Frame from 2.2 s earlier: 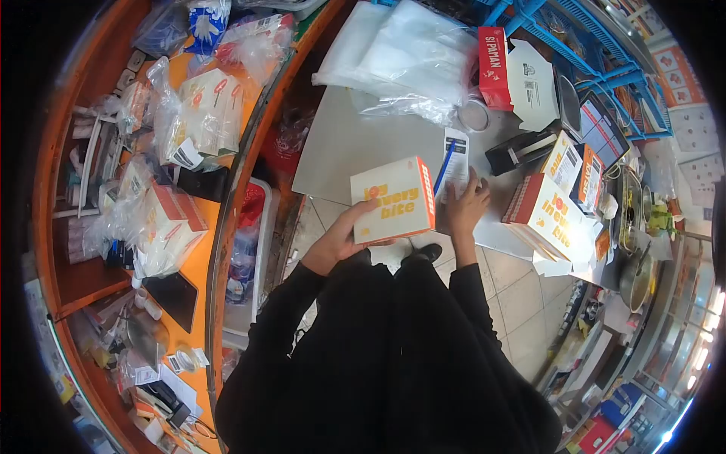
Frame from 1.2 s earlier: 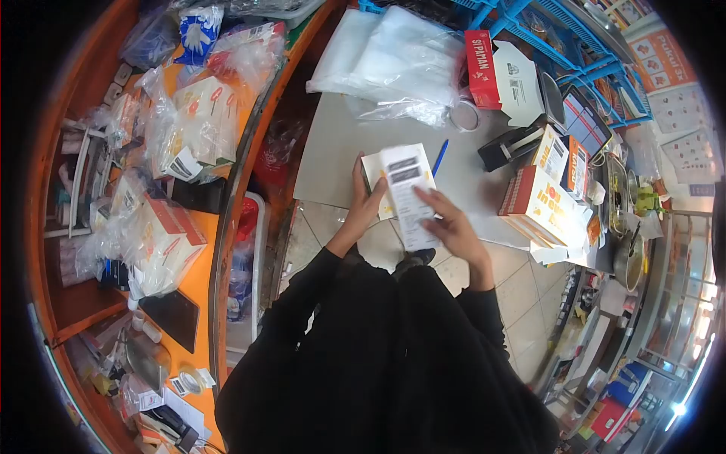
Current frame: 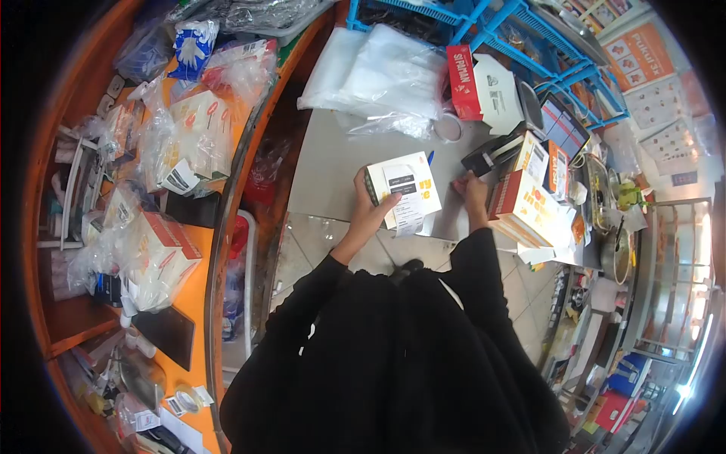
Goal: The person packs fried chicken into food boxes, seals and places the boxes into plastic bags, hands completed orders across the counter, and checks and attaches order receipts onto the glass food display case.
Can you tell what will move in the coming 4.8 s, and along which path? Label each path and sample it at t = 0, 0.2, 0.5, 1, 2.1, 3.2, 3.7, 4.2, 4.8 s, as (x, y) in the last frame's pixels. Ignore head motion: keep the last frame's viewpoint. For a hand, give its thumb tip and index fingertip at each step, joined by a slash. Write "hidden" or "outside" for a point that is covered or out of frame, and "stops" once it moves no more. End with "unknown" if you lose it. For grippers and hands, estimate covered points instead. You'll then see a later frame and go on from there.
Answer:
small square white and orange food box: (404, 188) (405, 194) (408, 217) (414, 210) (404, 168) (454, 174) stops
white printed order receipt: (404, 196) (406, 201) (414, 221) (410, 220) (397, 173) (450, 173) stops
clear plastic bag: (397, 79) (397, 79) (397, 79) (397, 79) (397, 79) (396, 88) (414, 77) (500, 23) (480, 220)
left hand: (397, 196)/(370, 168) (401, 202)/(375, 170) (406, 223)/(388, 184) (403, 219)/(389, 179) (383, 167)/(386, 160) (421, 74)/(419, 69) (425, 23)/(424, 25) (503, 17)/(505, 10) (439, 175)/(418, 126)
right hand: (470, 170)/(462, 177) (456, 180)/(450, 180) (420, 185)/(437, 159) (495, 154)/(493, 161) (417, 206)/(418, 212) (449, 204)/(480, 196) (451, 207)/(482, 197) (478, 202)/(517, 192) (516, 263)/(501, 244)

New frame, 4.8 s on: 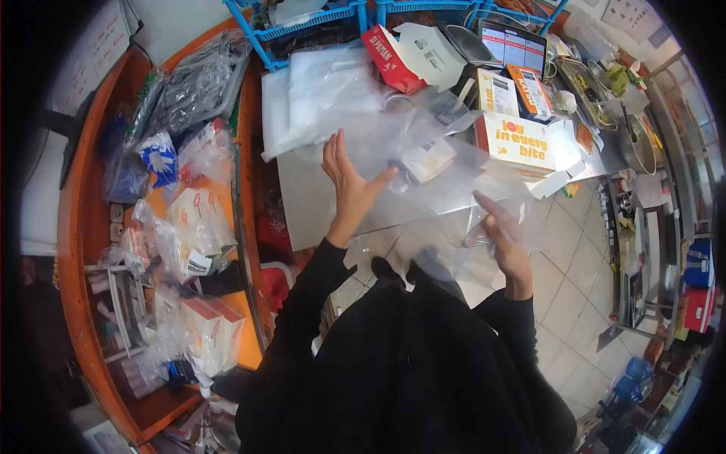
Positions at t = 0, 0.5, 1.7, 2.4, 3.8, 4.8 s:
clear plastic bag: (442, 187) (562, 268) (567, 269) (529, 239) (455, 174) (275, 180)
clear plastic bag: (397, 142) (399, 160) (440, 128) stops
large 'joy in every bite' food box: (516, 142) (516, 142) (516, 142) (516, 142) (516, 142) (289, 203)
left hand: (387, 165)/(343, 134) (422, 209)/(406, 169) (542, 281)/(556, 270) (557, 279)/(558, 262) (423, 222)/(416, 201) (224, 212)/(228, 199)
right hand: (492, 215)/(473, 201) (609, 279)/(595, 269) (566, 268)/(559, 276) (547, 259)/(537, 247) (494, 250)/(478, 237) (305, 224)/(290, 175)

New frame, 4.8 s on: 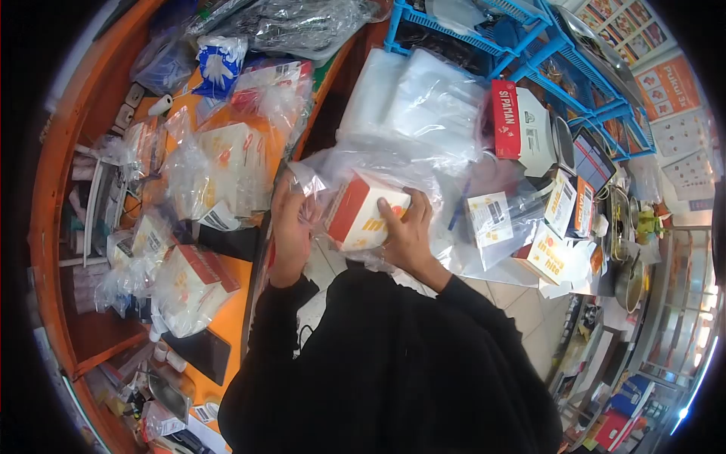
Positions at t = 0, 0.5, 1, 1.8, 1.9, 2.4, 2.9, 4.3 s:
small square white and orange food box: (490, 218) (490, 218) (490, 218) (490, 218) (490, 218) (490, 218) (490, 218) (411, 234)
white printed order receipt: (489, 215) (489, 215) (489, 215) (489, 215) (489, 215) (489, 215) (489, 215) (418, 237)
clear plastic bag: (374, 187) (435, 214) (469, 245) (454, 240) (442, 235) (449, 238) (457, 227) (439, 252)
large 'joy in every bite' food box: (368, 212) (420, 226) (413, 218) stops
large 'joy in every bite' food box: (547, 253) (547, 253) (547, 253) (587, 256) (571, 253) (414, 225) (403, 232) (403, 232)
left hand: (305, 194)/(314, 180) (368, 199)/(383, 167) (363, 224)/(354, 192) (380, 247)/(382, 199) (381, 254)/(383, 213) (405, 255)/(419, 210) (388, 213)/(390, 139) (373, 283)/(379, 245)
right hand: (372, 240)/(391, 191) (429, 232)/(424, 189) (544, 294)/(536, 252) (570, 298)/(595, 249) (543, 316)/(571, 240) (402, 253)/(405, 205) (516, 249)/(509, 236) (431, 284)/(425, 210)

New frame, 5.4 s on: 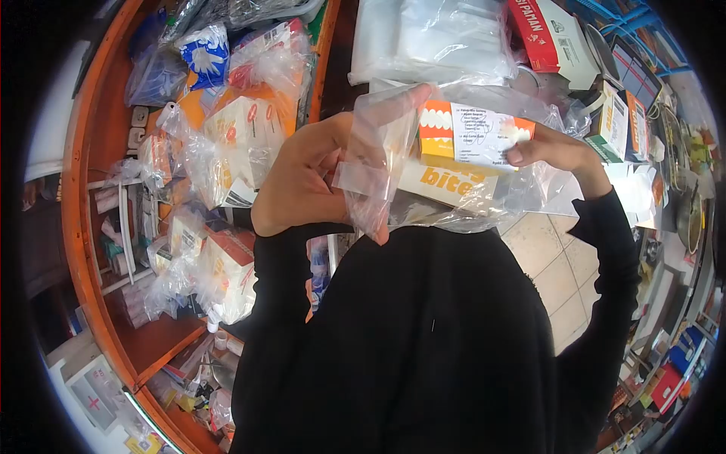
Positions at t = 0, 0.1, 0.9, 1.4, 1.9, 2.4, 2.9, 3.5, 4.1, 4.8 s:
small square white and orange food box: (476, 134) (478, 134) (465, 121) stops
white printed order receipt: (480, 135) (483, 134) (451, 106) stops
clear plastic bag: (454, 165) (452, 165) (490, 99) (400, 45) (396, 41) (409, 35) (423, 54) (447, 83) (421, 70) (426, 107)
bunch of black plastic spoons: hidden hidden hidden hidden outside outside outside (474, 28) (450, 77) hidden
black plastic spoon: hidden hidden hidden hidden hidden hidden outside (485, 16) (482, 40) (482, 40)
left hand: (374, 242)/(367, 183) (375, 236)/(368, 184) (392, 195)/(393, 158) (346, 141)/(353, 105) (344, 111)/(364, 93) (346, 124)/(361, 92) (365, 145)/(381, 97) (391, 194)/(399, 141) (391, 105)/(362, 38) (337, 112)/(340, 53)
right hand: (509, 164)/(483, 130) (511, 164)/(486, 131) outside outside outside outside outside (486, 41)/(479, 29) (460, 88)/(452, 66) (684, 223)/(644, 89)

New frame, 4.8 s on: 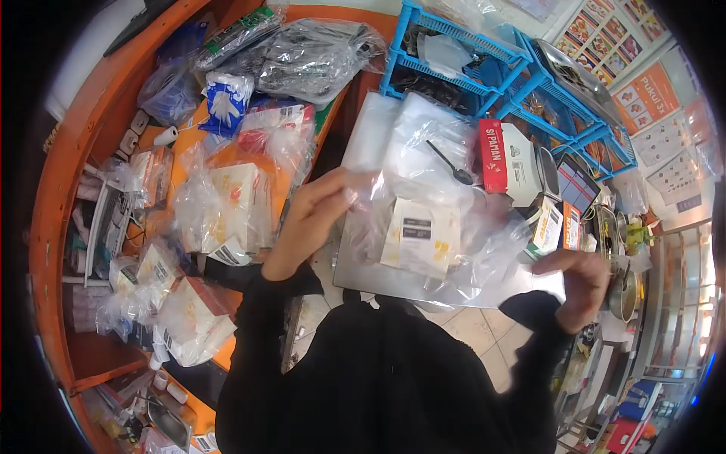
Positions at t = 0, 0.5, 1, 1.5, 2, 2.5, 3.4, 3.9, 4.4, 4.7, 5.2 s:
clear plastic bag: (417, 233) (438, 235) (465, 217) (447, 224) (454, 239) (452, 247) (453, 242) (454, 240) (447, 242) (452, 242) (445, 248)
left hand: (361, 222)/(373, 181) (425, 261)/(435, 224) (423, 241)/(434, 218) (476, 221)/(472, 217) (458, 264)/(458, 256) (450, 255)/(445, 257) (459, 250)/(461, 239) (455, 243)/(448, 238) (441, 236)/(445, 234) (441, 243)/(446, 244) (402, 263)/(419, 261)
right hand: (569, 294)/(552, 224) (502, 268)/(512, 225) (551, 209)/(559, 192) (477, 228)/(470, 199) (490, 255)/(488, 238) (461, 230)/(453, 240) (468, 241)/(465, 231) (470, 252)/(468, 230) (454, 256)/(456, 234) (465, 240)/(466, 216) (469, 241)/(476, 238)

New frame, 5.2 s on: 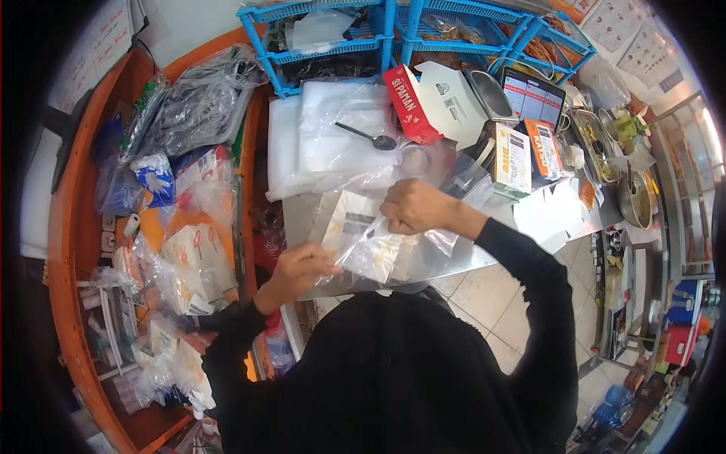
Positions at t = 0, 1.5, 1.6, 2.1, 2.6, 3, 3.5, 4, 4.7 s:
small square white and orange food box: (363, 236) (326, 254) (326, 256) (346, 246) (363, 222) (374, 220) (383, 212) (387, 211) (242, 188)
clear plastic bag: (363, 238) (361, 244) (361, 246) (386, 227) (377, 246) (359, 252) (352, 242) (362, 246) (218, 244)
large 'joy in every bite' food box: hidden (390, 250) (392, 252) (414, 232) hidden hidden hidden (353, 271) (225, 272)
large 'joy in every bite' food box: (327, 221) (353, 258) (354, 260) (375, 236) (391, 253) (335, 232) (332, 231) (366, 243) (239, 230)
left hand: (324, 270)/(335, 264) (313, 230)/(312, 236) (311, 231)/(311, 237) (363, 234)/(346, 231) (345, 237)/(340, 237) (359, 283)/(332, 251) (361, 265)/(361, 235) (309, 309)/(300, 298) (198, 380)/(172, 382)
right hand: (394, 218)/(400, 212) (539, 112)/(546, 80) (539, 112)/(545, 81) (550, 116)/(562, 90) (415, 266)/(395, 234) (368, 273)/(358, 257) (370, 261)/(369, 220) (368, 244)/(376, 217) (179, 186)/(183, 165)

